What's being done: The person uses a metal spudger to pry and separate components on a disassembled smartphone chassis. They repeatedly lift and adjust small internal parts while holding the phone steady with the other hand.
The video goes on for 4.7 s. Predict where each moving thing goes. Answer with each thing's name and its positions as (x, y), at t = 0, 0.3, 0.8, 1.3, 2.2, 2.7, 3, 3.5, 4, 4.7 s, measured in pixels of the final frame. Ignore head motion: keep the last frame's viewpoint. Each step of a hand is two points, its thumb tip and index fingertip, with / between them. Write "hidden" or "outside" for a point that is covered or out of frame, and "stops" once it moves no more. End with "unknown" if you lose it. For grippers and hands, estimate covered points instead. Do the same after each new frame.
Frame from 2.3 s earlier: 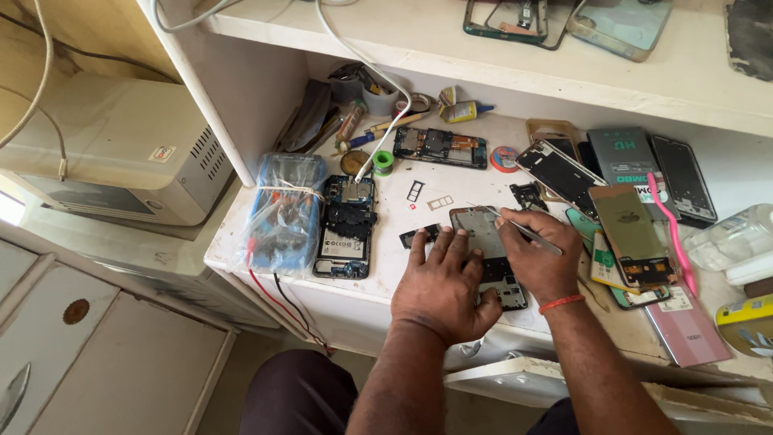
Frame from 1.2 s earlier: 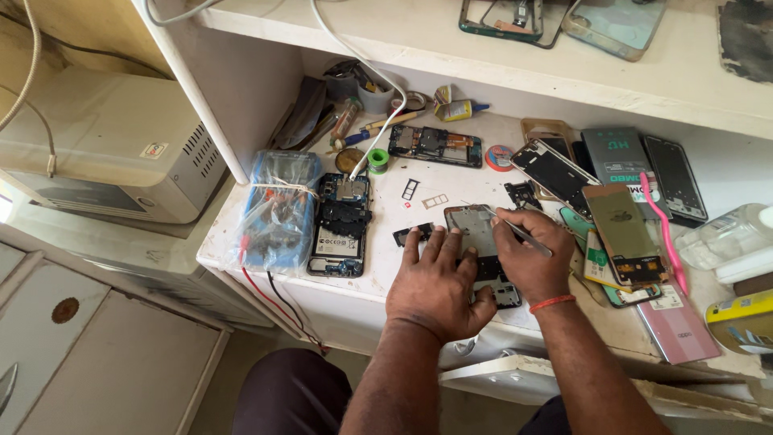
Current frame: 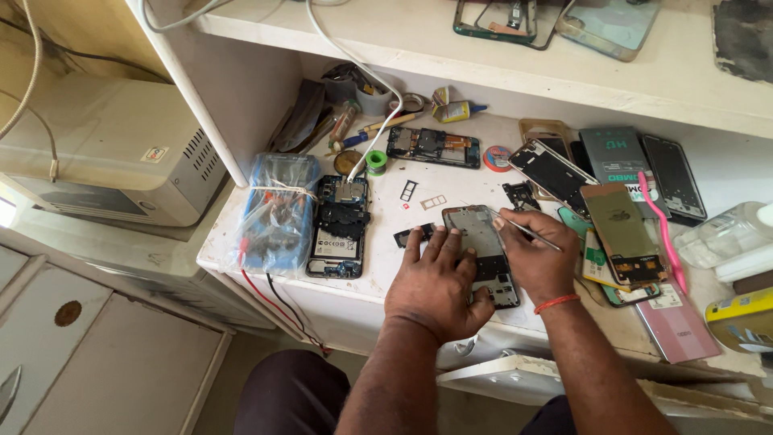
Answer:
metal tweezers: (527, 231) (538, 232) (530, 233) (530, 229) (544, 198) (541, 204) (540, 200) (543, 203) (537, 204) (529, 204)
right hand: (496, 221)/(500, 212) (505, 218)/(507, 213) (503, 219)/(506, 214) (499, 221)/(502, 213) (506, 200)/(510, 198) (507, 201)/(510, 199) (504, 199)/(508, 196) (508, 197)/(510, 198) (503, 200)/(505, 199) (498, 202)/(500, 202)

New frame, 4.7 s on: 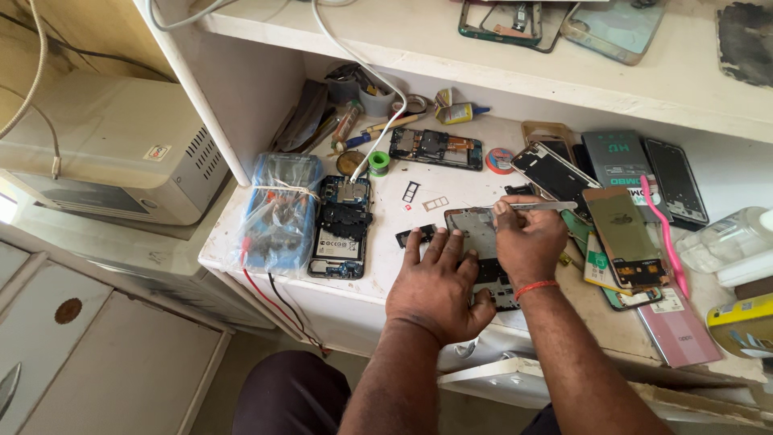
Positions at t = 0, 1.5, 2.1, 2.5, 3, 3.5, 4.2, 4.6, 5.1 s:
grey smartphone chassis: (482, 257) (481, 247) (499, 222) (498, 221) (519, 245) (498, 269) (479, 259) (471, 255) (461, 251)
metal tweezers: (530, 207) (529, 272) (530, 260) (528, 263) (587, 269) (561, 306) (529, 325) (539, 312) (544, 315)
left hand: (483, 296)/(467, 252) (471, 292)/(460, 265) (470, 291)/(459, 265) (473, 291)/(461, 262) (475, 286)/(460, 263) (481, 287)/(459, 260) (477, 279)/(458, 250) (484, 289)/(455, 247) (462, 283)/(458, 249)
right hand: (499, 204)/(502, 205) (487, 268)/(505, 244) (517, 247)/(507, 230) (516, 251)/(507, 237) (539, 247)/(563, 237) (521, 290)/(539, 283) (493, 311)/(499, 292) (511, 287)/(514, 277) (536, 303)/(528, 292)

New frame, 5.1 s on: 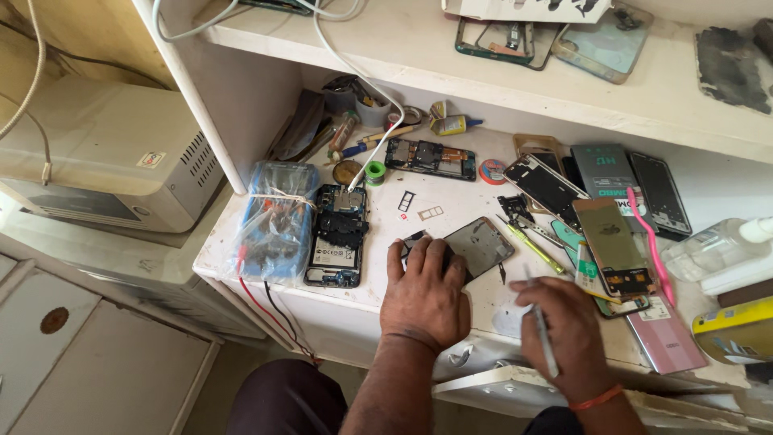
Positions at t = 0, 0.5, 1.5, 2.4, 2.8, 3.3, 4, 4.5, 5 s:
grey smartphone chassis: (458, 260) (457, 260) (438, 266) stops
metal tweezers: (540, 324) (490, 325) (560, 314) (549, 327) (553, 319) (551, 317) (544, 324) (536, 327) (528, 320)
small black phone speaker module: (411, 243) (412, 243) (400, 229) stops
left hand: (459, 292)/(455, 258) (461, 292)/(454, 264) (476, 297)/(465, 263) (493, 323)/(483, 265) (478, 312)/(476, 290) (490, 320)/(474, 278) (485, 344)/(481, 286) stops
right hand: (532, 312)/(524, 301) (478, 317)/(475, 301) (541, 283)/(537, 261) (516, 311)/(518, 301) (522, 317)/(516, 312) (524, 300)/(529, 291) (516, 305)/(519, 297) (510, 304)/(516, 293) (507, 296)/(513, 289)

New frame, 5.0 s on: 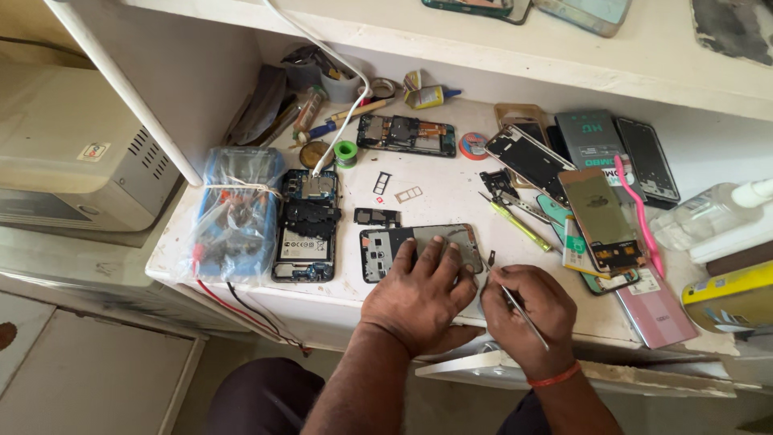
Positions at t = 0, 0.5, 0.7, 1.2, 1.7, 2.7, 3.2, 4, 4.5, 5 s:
metal tweezers: (518, 307) (519, 303) (515, 300) (519, 286) (517, 296) (548, 305) (540, 233) (532, 223) (523, 216) (510, 214)
right hand: (494, 282)/(501, 275) (493, 279)/(498, 269) (489, 275)/(496, 268) (491, 266)/(495, 259) (491, 274)/(495, 268) (506, 285)/(506, 278) (502, 246)/(500, 245) (496, 242)/(497, 245) (492, 238)/(492, 246) (486, 236)/(486, 246)

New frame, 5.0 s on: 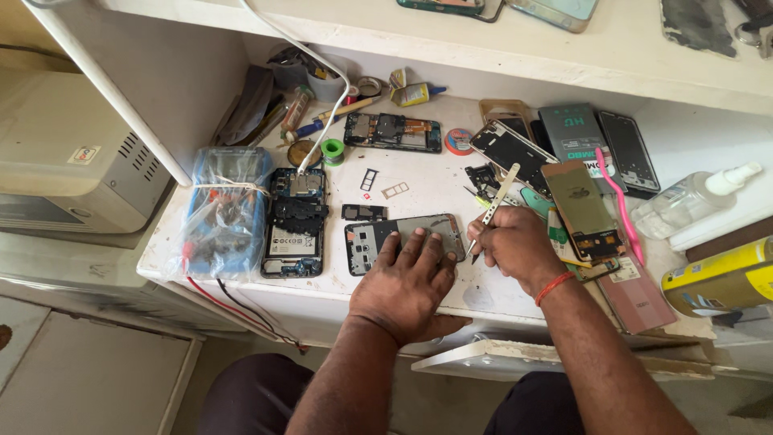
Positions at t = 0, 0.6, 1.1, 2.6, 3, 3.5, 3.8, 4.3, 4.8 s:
metal tweezers: (494, 207) (494, 208) (526, 212) (500, 210) (511, 207) (512, 209) (503, 211) (488, 205) (488, 206)
left hand: (464, 320)/(449, 255) (463, 321)/(448, 254) (462, 320)/(447, 256) (424, 272)/(433, 251) stops
right hand: (471, 229)/(471, 238) (472, 232)/(472, 238) (489, 229)/(484, 236) (474, 233)/(473, 240) (482, 231)/(480, 237) (483, 233)/(479, 239) (476, 232)/(475, 241) stops

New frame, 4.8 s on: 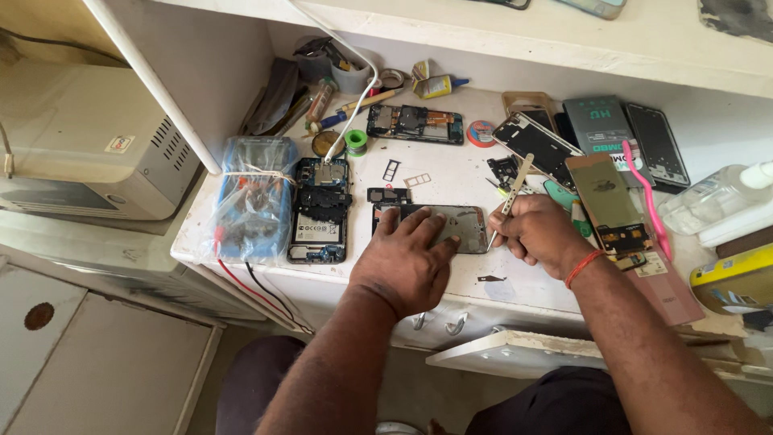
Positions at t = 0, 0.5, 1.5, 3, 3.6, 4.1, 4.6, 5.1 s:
metal tweezers: (511, 198) (509, 207) (506, 226) (584, 230) (552, 249) (551, 255) stops
right hand: (494, 223)/(494, 229) (515, 235)/(504, 231) (504, 239)/(503, 230) (592, 208)/(553, 224) (509, 254)/(508, 243) stops

